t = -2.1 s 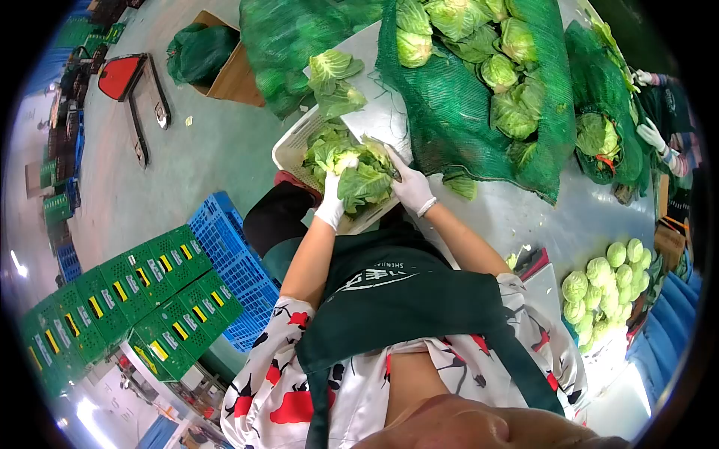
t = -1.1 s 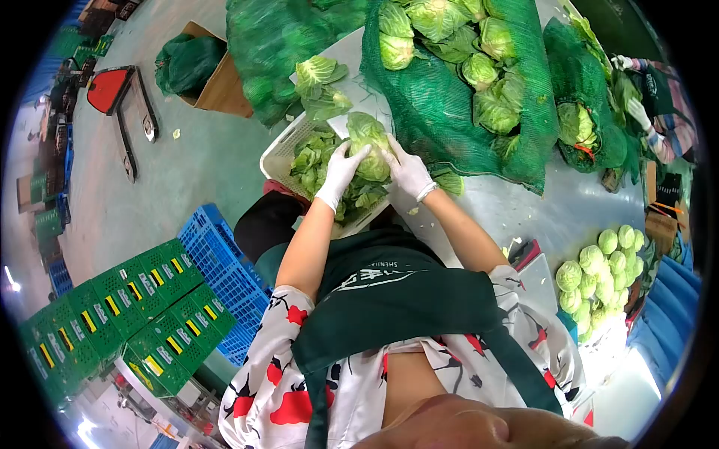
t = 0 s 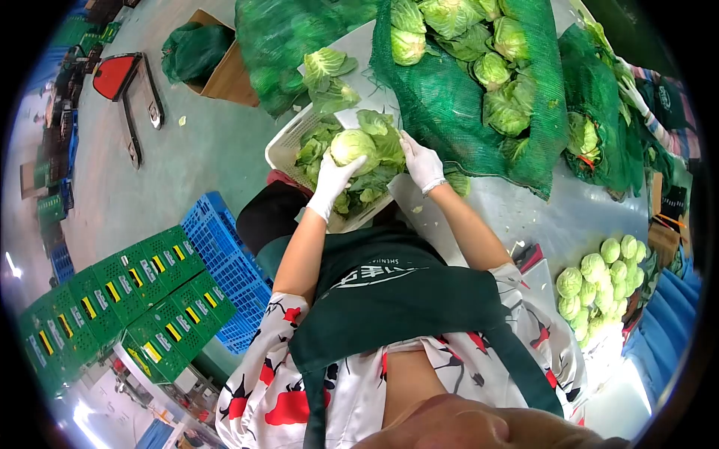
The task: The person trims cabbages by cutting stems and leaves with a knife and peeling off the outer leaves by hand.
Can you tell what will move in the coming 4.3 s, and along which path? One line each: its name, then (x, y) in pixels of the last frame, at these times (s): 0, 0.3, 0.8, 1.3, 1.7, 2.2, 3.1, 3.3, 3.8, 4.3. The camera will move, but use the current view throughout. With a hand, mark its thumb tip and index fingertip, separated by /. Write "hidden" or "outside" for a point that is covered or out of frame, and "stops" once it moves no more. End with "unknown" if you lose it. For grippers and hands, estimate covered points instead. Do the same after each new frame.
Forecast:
small green cabbage: (353, 152) (354, 153) (375, 149) (378, 149) (363, 155) (323, 156) (356, 158) (370, 165) (380, 163) (386, 162)
knife with wooden handle: hidden hidden hidden hidden hidden hidden (390, 139) (400, 158) (382, 159) hidden
left hand: (362, 159)/(337, 150) (359, 171)/(335, 138) (386, 168)/(349, 131) (385, 170)/(361, 134) (367, 182)/(338, 145) (307, 150)/(323, 148) (321, 148)/(361, 150) (373, 192)/(341, 142) (391, 180)/(363, 145) (395, 181)/(368, 144)
right hand: (404, 141)/(403, 134) (418, 135)/(421, 133) (396, 147)/(396, 137) (387, 139)/(387, 125) (400, 128)/(400, 124) (402, 132)/(401, 131) (371, 156)/(366, 131) (387, 143)/(379, 160) (392, 169)/(399, 152) (403, 145)/(405, 136)

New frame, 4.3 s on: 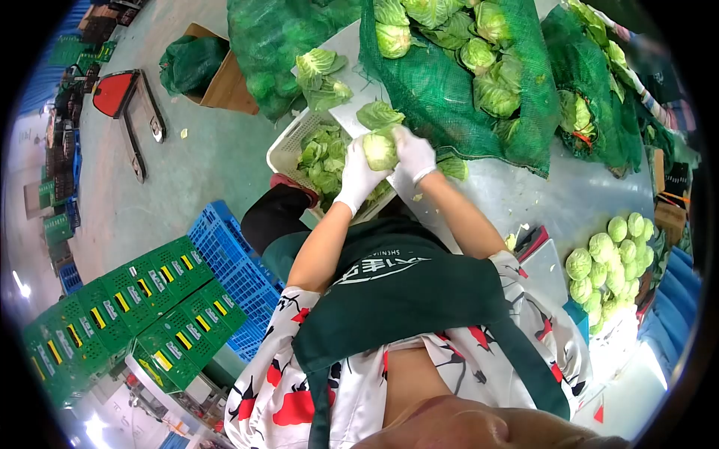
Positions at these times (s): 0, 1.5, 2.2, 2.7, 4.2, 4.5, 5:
small green cabbage: (380, 150) (584, 229) stops
leafy green cabbage: (498, 92) (498, 92) (499, 81) (490, 89) (372, 130) (373, 134) (382, 133)
knife with wooden handle: hidden (591, 223) (526, 166) (523, 147) hidden (405, 122) (414, 121)
left hand: (391, 169)/(362, 135) (413, 139)/(408, 129) (504, 107)/(483, 74) (501, 107)/(480, 87) (386, 138)/(350, 114) (383, 148)/(349, 119) (348, 158)/(304, 132)
right hand: (395, 133)/(398, 126) (579, 224)/(597, 228) (518, 159)/(521, 150) (510, 145)/(509, 138) (402, 141)/(405, 135) (405, 130)/(410, 129) (396, 124)/(404, 125)

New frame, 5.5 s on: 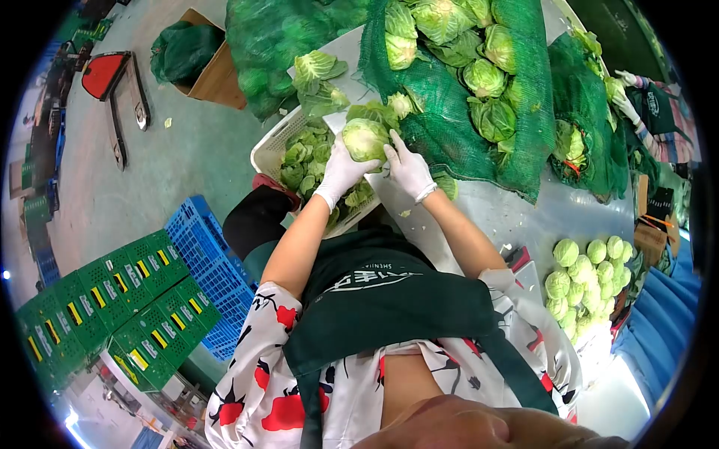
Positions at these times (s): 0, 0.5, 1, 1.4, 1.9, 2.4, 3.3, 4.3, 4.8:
leafy green cabbage: (366, 138) (376, 155) (369, 153) (371, 149) (353, 166) (358, 161) (379, 159) (374, 161) (367, 159)
left hand: (378, 164)/(340, 128) (388, 185)/(351, 139) (381, 176)/(342, 134) (387, 168)/(352, 131) (351, 160)/(334, 155) (357, 150)/(341, 156) (392, 179)/(356, 132) (380, 185)/(347, 135) (378, 182)/(354, 136)
right hand: (387, 148)/(395, 134) (416, 129)/(409, 137) (414, 142)/(425, 124) (383, 148)/(386, 130) (392, 146)/(393, 136) (362, 170)/(399, 133) (396, 159)/(401, 144) (397, 123)/(395, 115) (371, 139)/(382, 136)

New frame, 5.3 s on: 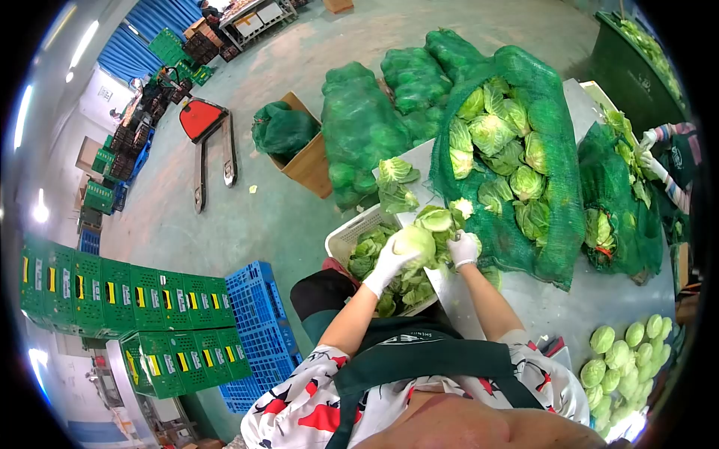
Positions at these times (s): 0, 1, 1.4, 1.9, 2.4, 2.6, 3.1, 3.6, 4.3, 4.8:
leafy green cabbage: (413, 246) (402, 241) (394, 247) (404, 250) (398, 254) (393, 249) (393, 250) (382, 246) (408, 253) (401, 258)
knife with wooden handle: (456, 230) (423, 253) (468, 212) (400, 239) (460, 219) (442, 238) (416, 236) (463, 229) (444, 231) (438, 239)
left hand: (418, 254)/(406, 232) (397, 247)/(392, 231) (369, 244)/(390, 235) (418, 270)/(397, 234) (400, 270)/(388, 235) (377, 260)/(383, 236) (407, 272)/(382, 232) (351, 243)/(385, 234) (386, 249)/(405, 243) (382, 255)/(392, 241)
right hand: (448, 240)/(456, 236) (412, 259)/(423, 227) (450, 233)/(448, 226) (406, 259)/(413, 233) (445, 225)/(446, 224) (432, 239)/(433, 240) (411, 247)/(415, 231) (451, 227)/(451, 232) (427, 238)/(428, 220) (420, 244)/(424, 228)

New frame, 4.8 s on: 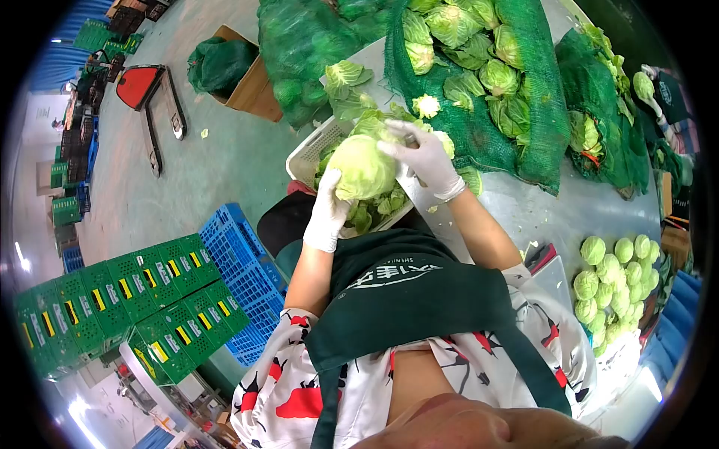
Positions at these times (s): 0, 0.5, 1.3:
leafy green cabbage: (362, 167) (362, 171) (378, 178)
knife with wooden handle: (402, 139) (397, 162) (447, 128)
left hand: (338, 168)/(348, 150) (356, 179)/(352, 153) (373, 198)/(354, 151)
right hand: (382, 147)/(383, 129) (380, 182)/(379, 142) (429, 133)/(432, 133)

